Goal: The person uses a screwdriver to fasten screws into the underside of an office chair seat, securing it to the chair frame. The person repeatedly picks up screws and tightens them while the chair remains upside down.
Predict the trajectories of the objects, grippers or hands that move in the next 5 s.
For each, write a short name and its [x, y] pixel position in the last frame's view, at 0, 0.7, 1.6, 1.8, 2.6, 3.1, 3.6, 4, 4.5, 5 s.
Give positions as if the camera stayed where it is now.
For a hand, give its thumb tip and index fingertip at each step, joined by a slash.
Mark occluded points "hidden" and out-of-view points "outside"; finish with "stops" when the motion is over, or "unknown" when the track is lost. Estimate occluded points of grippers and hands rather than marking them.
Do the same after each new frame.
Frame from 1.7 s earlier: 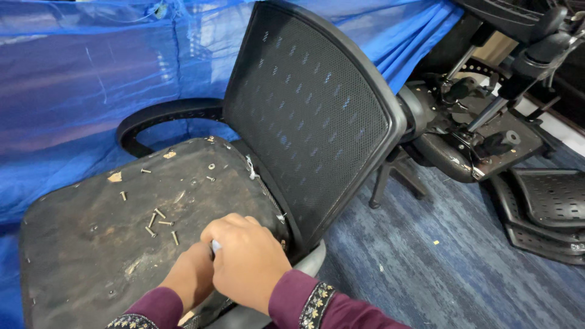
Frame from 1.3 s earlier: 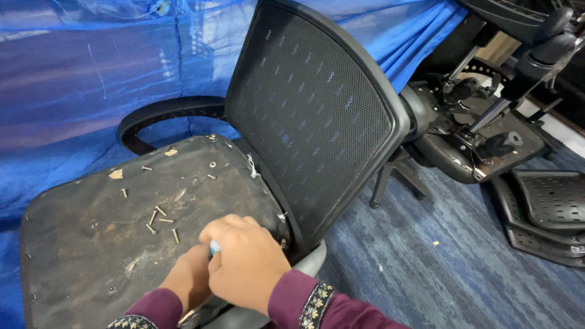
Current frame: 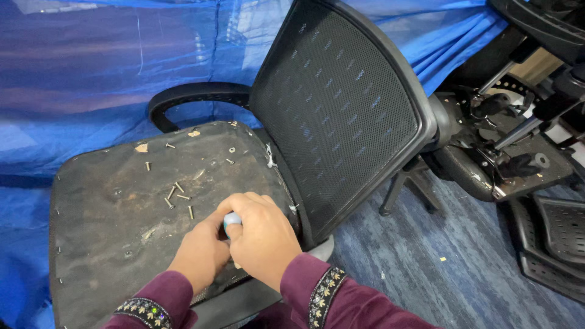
left hand: [237, 240]/[231, 209] [234, 237]/[227, 221] [242, 241]/[237, 216] [234, 234]/[229, 214] [240, 241]/[236, 215] [238, 244]/[234, 219] [241, 249]/[229, 225] [239, 251]/[232, 228] [244, 238]/[239, 213] [253, 241]/[249, 221]
right hand: [230, 224]/[222, 214] [228, 227]/[223, 221] [233, 224]/[224, 224] [229, 232]/[227, 219] [239, 233]/[234, 225] [236, 238]/[234, 225] [239, 235]/[231, 235] [238, 236]/[230, 231] [238, 231]/[235, 224] [245, 237]/[249, 226]

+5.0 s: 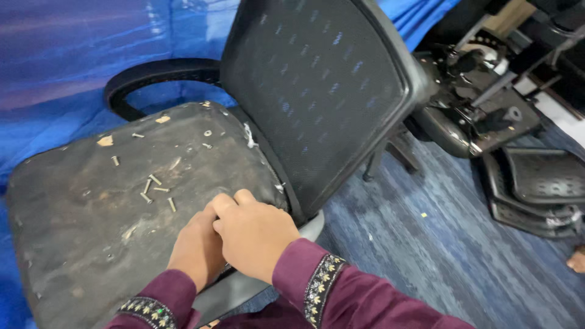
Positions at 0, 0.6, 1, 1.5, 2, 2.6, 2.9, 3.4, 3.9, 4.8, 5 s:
blue-handled screwdriver: hidden hidden hidden hidden hidden hidden hidden hidden [208, 220] [216, 210] [214, 216]
left hand: [233, 229]/[225, 208] [230, 234]/[220, 209] [251, 295]/[248, 281] [250, 313]/[248, 305] [247, 315]/[246, 311] [244, 315]/[244, 315] [243, 317]/[243, 318] [229, 311]/[226, 316] [225, 249]/[215, 218] [223, 233]/[214, 209] [229, 233]/[217, 215]
right hand: [221, 229]/[224, 217] [223, 227]/[229, 213] [222, 250]/[210, 224] [210, 244]/[203, 223] [207, 238]/[199, 217] [192, 229]/[198, 225] [188, 228]/[193, 221] [192, 219]/[193, 217] [208, 232]/[209, 214] [213, 221]/[216, 204] [220, 226]/[207, 211]

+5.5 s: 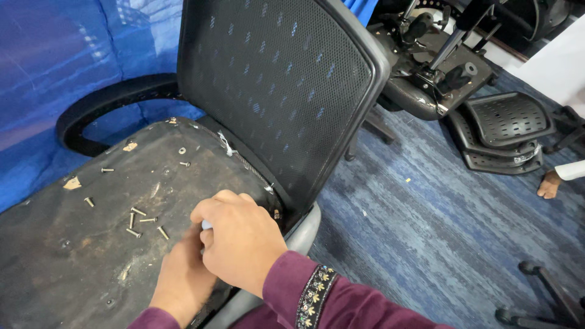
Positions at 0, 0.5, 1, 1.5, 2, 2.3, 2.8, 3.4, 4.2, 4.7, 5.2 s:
blue-handled screwdriver: [207, 225] [201, 220] [205, 219] [198, 219] [191, 225] [191, 222] [197, 227] [204, 229] [212, 228] [207, 235] [203, 235]
left hand: [220, 243]/[209, 227] [213, 241]/[201, 227] [218, 241]/[204, 221] [200, 239]/[201, 219] [203, 237]/[195, 228] [206, 245]/[197, 223] [210, 250]/[197, 226] [213, 244]/[197, 230] [221, 246]/[208, 222] [227, 244]/[202, 223] [219, 250]/[204, 239]
right hand: [207, 237]/[197, 225] [204, 234]/[201, 217] [202, 234]/[204, 218] [190, 231]/[190, 218] [171, 240]/[173, 226] [178, 232]/[170, 218] [192, 234]/[182, 222] [197, 240]/[192, 228] [205, 234]/[193, 235] [203, 239]/[187, 235] [200, 241]/[185, 233]

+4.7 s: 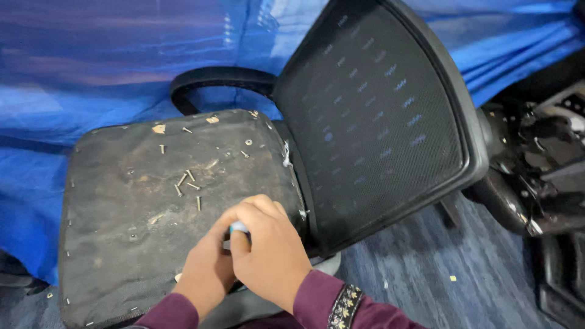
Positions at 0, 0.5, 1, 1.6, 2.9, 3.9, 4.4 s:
blue-handled screwdriver: [239, 228] [235, 226] [232, 224] [239, 224] [228, 221] stops
left hand: [249, 245]/[238, 215] [239, 246]/[232, 229] [234, 250]/[235, 221] [237, 238]/[237, 218] [224, 234]/[226, 213] [227, 240]/[226, 220] [227, 241]/[236, 216]

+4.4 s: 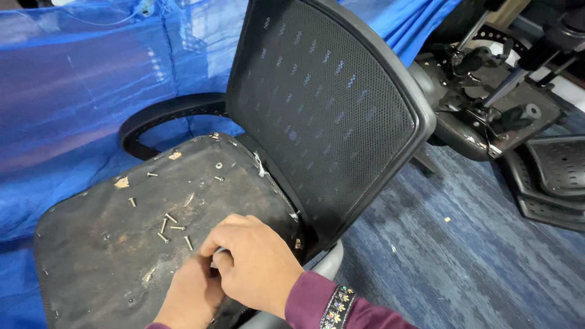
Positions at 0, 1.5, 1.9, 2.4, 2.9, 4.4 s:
blue-handled screwdriver: [219, 253] [226, 241] [224, 244] [225, 251] [221, 250] [222, 244]
left hand: [227, 271]/[228, 243] [235, 267]/[227, 244] [233, 264]/[220, 240] [235, 270]/[223, 233] [223, 274]/[218, 234] [239, 263]/[222, 234]
right hand: [221, 257]/[209, 255] [225, 248]/[220, 240] [221, 257]/[218, 247] [225, 254]/[213, 256] [219, 264]/[212, 252] [219, 250]/[208, 250]

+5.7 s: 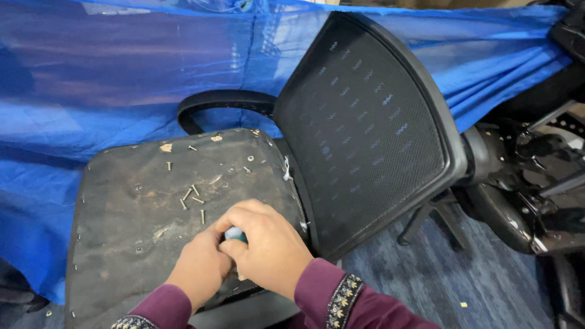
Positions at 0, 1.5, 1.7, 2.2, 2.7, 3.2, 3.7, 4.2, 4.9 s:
blue-handled screwdriver: [234, 234] [228, 236] [230, 231] [234, 232] [236, 247] [235, 243] [251, 265] [260, 260] hidden
left hand: [232, 253]/[238, 225] [241, 256]/[239, 235] [236, 258]/[237, 242] [240, 256]/[236, 239] [249, 261]/[239, 234] [246, 262]/[250, 238] [261, 275]/[268, 245] [267, 283]/[242, 251] [252, 276]/[247, 258]
right hand: [232, 242]/[225, 235] [226, 237]/[216, 233] [226, 241]/[224, 231] [234, 240]/[227, 235] [241, 263]/[227, 246] [241, 251]/[231, 242] [256, 268]/[246, 266] [269, 267]/[260, 248] [240, 266]/[228, 251]

